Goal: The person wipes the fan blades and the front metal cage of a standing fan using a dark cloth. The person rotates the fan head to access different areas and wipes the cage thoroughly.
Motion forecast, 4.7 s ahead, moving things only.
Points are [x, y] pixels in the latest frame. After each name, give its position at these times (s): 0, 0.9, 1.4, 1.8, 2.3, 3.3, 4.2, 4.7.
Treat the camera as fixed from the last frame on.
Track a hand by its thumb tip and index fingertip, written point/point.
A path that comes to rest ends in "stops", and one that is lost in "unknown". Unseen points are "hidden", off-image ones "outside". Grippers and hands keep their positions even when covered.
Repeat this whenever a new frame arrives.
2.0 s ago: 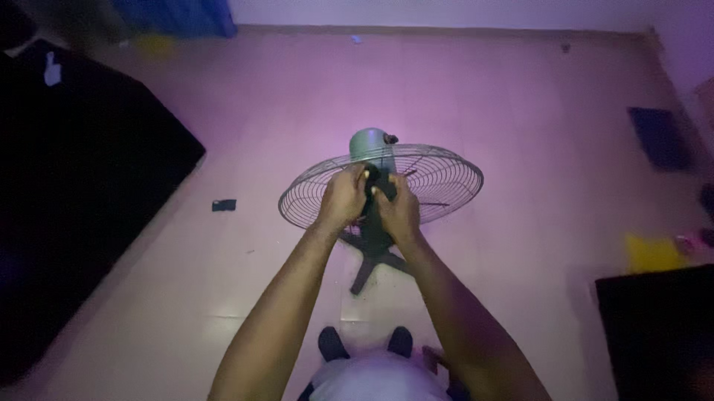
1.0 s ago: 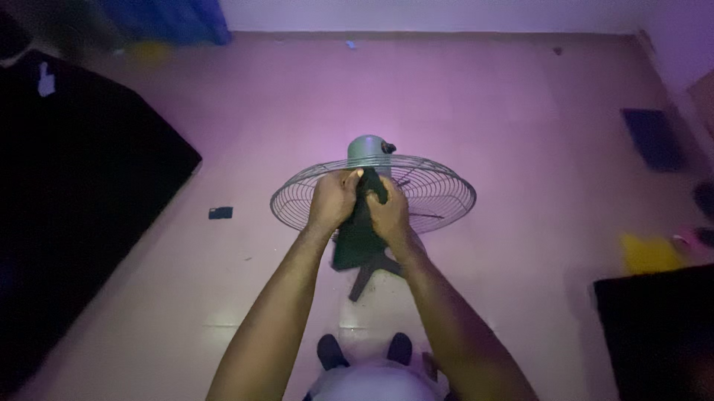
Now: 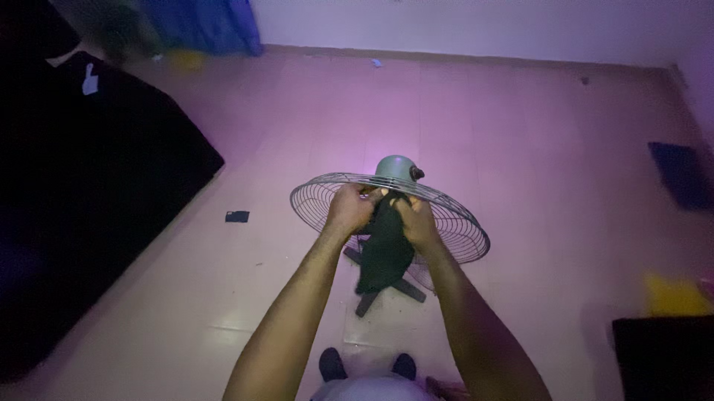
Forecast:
dark cloth: [386, 245] [385, 248] [388, 247] [391, 269] [387, 272] [387, 286] [396, 279] [404, 288]
left hand: [382, 191]/[374, 187] [377, 188]/[374, 192] [379, 188]/[374, 194] [378, 189]/[373, 197] [376, 188]/[373, 194] [375, 192]/[372, 200] [369, 196]/[367, 203] [360, 195]/[360, 204]
right hand: [396, 203]/[389, 202] [393, 213]/[393, 205] [392, 224]/[388, 210] [390, 239]/[396, 230] [388, 237]/[394, 228] [386, 245]/[391, 242] [396, 250]/[406, 228] [403, 254]/[410, 237]

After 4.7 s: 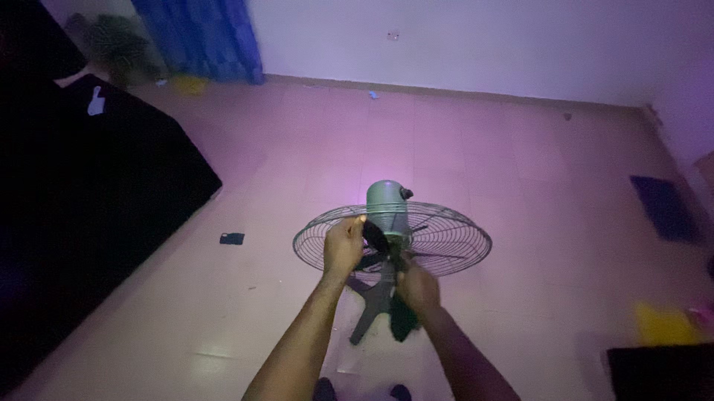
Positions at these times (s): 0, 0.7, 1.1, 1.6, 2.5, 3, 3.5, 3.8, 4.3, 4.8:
dark cloth: [402, 312] [406, 311] [403, 310] [406, 303] [381, 281] [379, 282] [383, 281] [393, 291] [385, 294] [380, 302]
left hand: [360, 219]/[359, 228] [359, 216]/[356, 223] [351, 218]/[353, 219] [326, 225]/[334, 235] [340, 228]/[344, 236] [337, 225]/[345, 233] [335, 230]/[343, 237] [332, 230]/[339, 239] [332, 230]/[341, 237] [331, 235]/[339, 243]
right hand: [401, 277]/[407, 261] [399, 271]/[411, 270] [395, 264]/[404, 263] [401, 271]/[408, 266] [397, 254]/[389, 258] [398, 252]/[397, 259] [405, 255]/[396, 258] [394, 258]/[407, 260] [390, 260]/[403, 261] [392, 256]/[399, 259]

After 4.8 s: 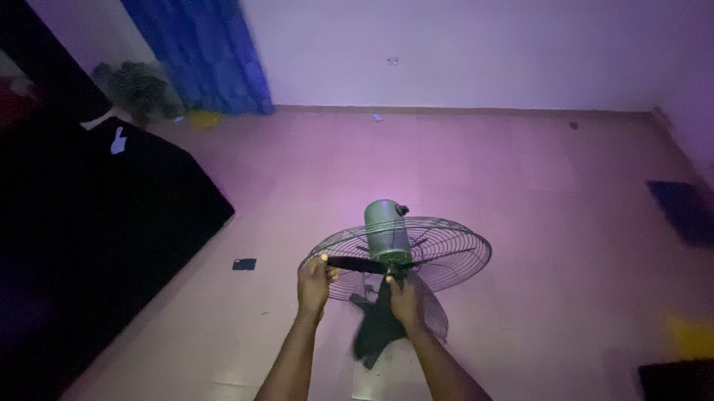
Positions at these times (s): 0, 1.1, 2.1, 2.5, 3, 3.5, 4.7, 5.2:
dark cloth: [377, 324] [403, 301] [391, 293] [385, 301] [388, 293] [388, 291] [380, 283] [387, 286]
left hand: [324, 258]/[332, 266] [385, 285]/[398, 262] [378, 288]/[389, 272] [393, 255]/[393, 245] [382, 239]/[384, 250] [385, 236]/[390, 249] [379, 238]/[382, 243] [379, 232]/[383, 249]
right hand: [387, 277]/[395, 280] [413, 270]/[403, 273] [397, 270]/[405, 265] [393, 268]/[403, 260] [389, 265]/[399, 257] [390, 261]/[399, 256] [389, 242]/[395, 241] [394, 248]/[395, 245]

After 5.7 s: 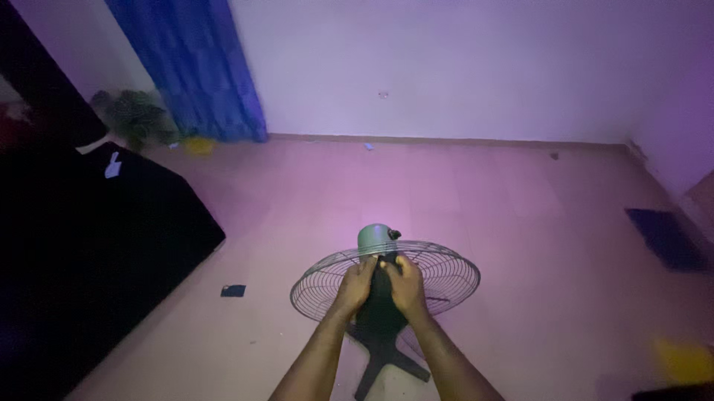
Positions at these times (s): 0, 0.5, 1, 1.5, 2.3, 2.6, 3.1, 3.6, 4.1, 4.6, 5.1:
dark cloth: [380, 306] [380, 308] [391, 312] [383, 310] [382, 313] [388, 318] [381, 329] [381, 310] [383, 306] [390, 312] [378, 303]
right hand: [385, 265]/[390, 265] [388, 264]/[390, 262] [389, 272]/[391, 267] [386, 273]/[390, 266] [386, 279]/[390, 275] [387, 282]/[391, 274] [386, 285]/[389, 277] [384, 277]/[388, 274] [387, 271]/[390, 263] [386, 273]/[391, 267] [383, 264]/[389, 262]

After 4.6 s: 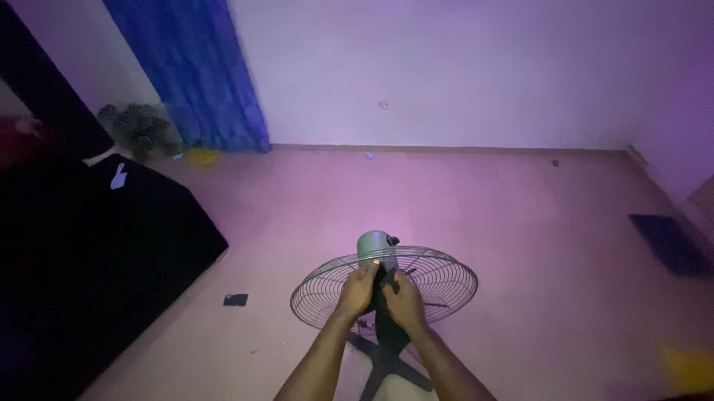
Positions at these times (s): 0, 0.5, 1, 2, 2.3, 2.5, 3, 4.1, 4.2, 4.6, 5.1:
dark cloth: [389, 320] [377, 311] [383, 314] [355, 309] [370, 336] [365, 336] [368, 329] [364, 319] [360, 331] [362, 317] [362, 316]
left hand: [373, 263]/[376, 276] [373, 263]/[377, 271] [373, 262]/[380, 272] [349, 301]/[342, 279] [371, 309]/[372, 289] [368, 306]/[372, 289] [366, 302]/[372, 287] [359, 303]/[366, 289] [358, 307]/[367, 298] [356, 305]/[364, 289] [355, 306]/[361, 289]
right hand: [384, 281]/[390, 275] [381, 272]/[387, 271] [382, 278]/[389, 268] [376, 308]/[386, 291] [382, 303]/[387, 293] [383, 308]/[386, 308] [377, 315]/[381, 316] [379, 294]/[380, 294] stops

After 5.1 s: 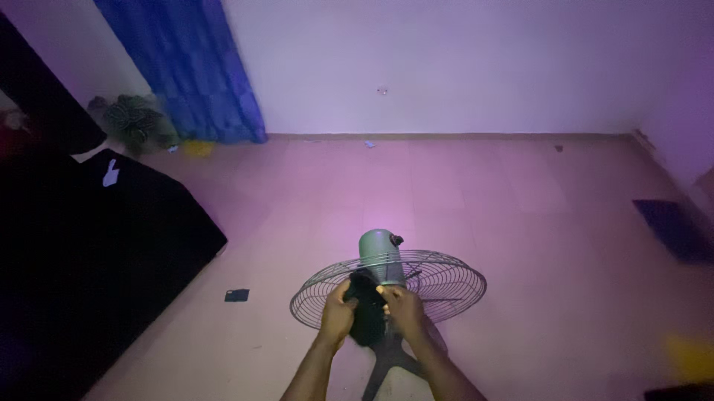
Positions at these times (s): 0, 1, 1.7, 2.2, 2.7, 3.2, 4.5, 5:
dark cloth: [364, 312] [363, 308] [362, 308] [356, 317] [363, 323] [367, 322] [387, 336] [401, 328]
left hand: [357, 302]/[362, 284] [354, 298]/[359, 275] [350, 294]/[356, 282] [349, 300]/[356, 285] [357, 305]/[363, 285] [366, 302]/[366, 284] [365, 289]/[358, 305] [367, 302]/[362, 300]
right hand: [380, 289]/[383, 292] [380, 287]/[382, 289] [378, 290]/[382, 290] [378, 292]/[379, 291] [375, 287]/[379, 288] [376, 287]/[378, 287] [384, 315]/[389, 295] [418, 314]/[417, 289]

